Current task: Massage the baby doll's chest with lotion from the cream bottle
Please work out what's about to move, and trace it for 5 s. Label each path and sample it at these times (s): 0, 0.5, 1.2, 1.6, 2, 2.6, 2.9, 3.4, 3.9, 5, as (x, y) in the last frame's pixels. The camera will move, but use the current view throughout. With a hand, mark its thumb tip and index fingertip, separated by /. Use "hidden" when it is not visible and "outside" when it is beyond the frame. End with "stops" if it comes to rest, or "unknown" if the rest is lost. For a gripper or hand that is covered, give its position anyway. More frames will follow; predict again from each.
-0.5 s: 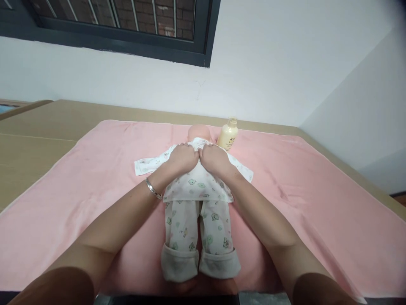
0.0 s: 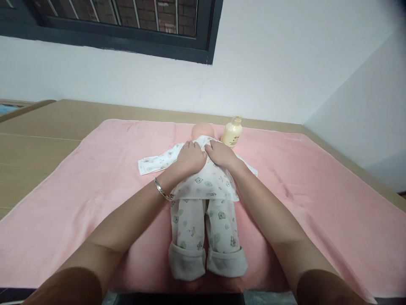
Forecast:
left hand: (202, 151)/(198, 148) (199, 145)/(197, 144) (198, 145)/(196, 147) (198, 147)/(196, 149) (197, 148)/(194, 152) (195, 145)/(196, 144) (194, 145)/(196, 141) stops
right hand: (206, 144)/(208, 148) (204, 145)/(207, 146) (203, 149)/(206, 151) (206, 143)/(207, 146) (205, 144)/(207, 146) (203, 146)/(206, 143) (203, 143)/(203, 144) (206, 143)/(203, 139) (203, 144)/(200, 138) (200, 145)/(199, 141)

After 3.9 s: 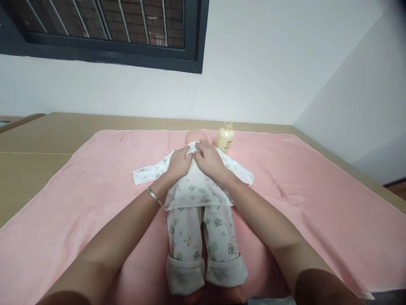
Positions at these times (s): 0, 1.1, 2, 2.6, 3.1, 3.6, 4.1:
right hand: (198, 152)/(194, 145) (195, 153)/(194, 148) (245, 117)/(232, 95) (221, 136)/(224, 117) (223, 136)/(224, 120) stops

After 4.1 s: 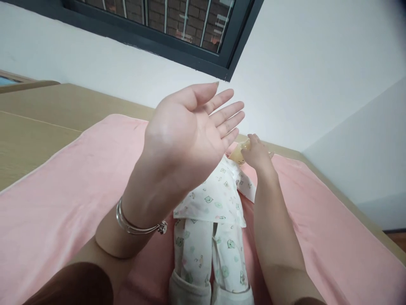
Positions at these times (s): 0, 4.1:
cream lotion pump bottle: (240, 152) (277, 158)
left hand: (185, 91)/(216, 93) (282, 168)/(280, 159)

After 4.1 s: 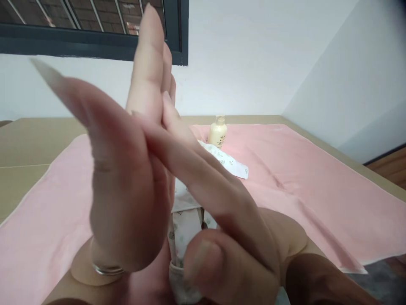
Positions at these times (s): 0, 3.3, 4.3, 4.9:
left hand: (213, 143)/(228, 132) (179, 129)/(221, 88) (181, 150)/(185, 146) (180, 152)/(184, 146)

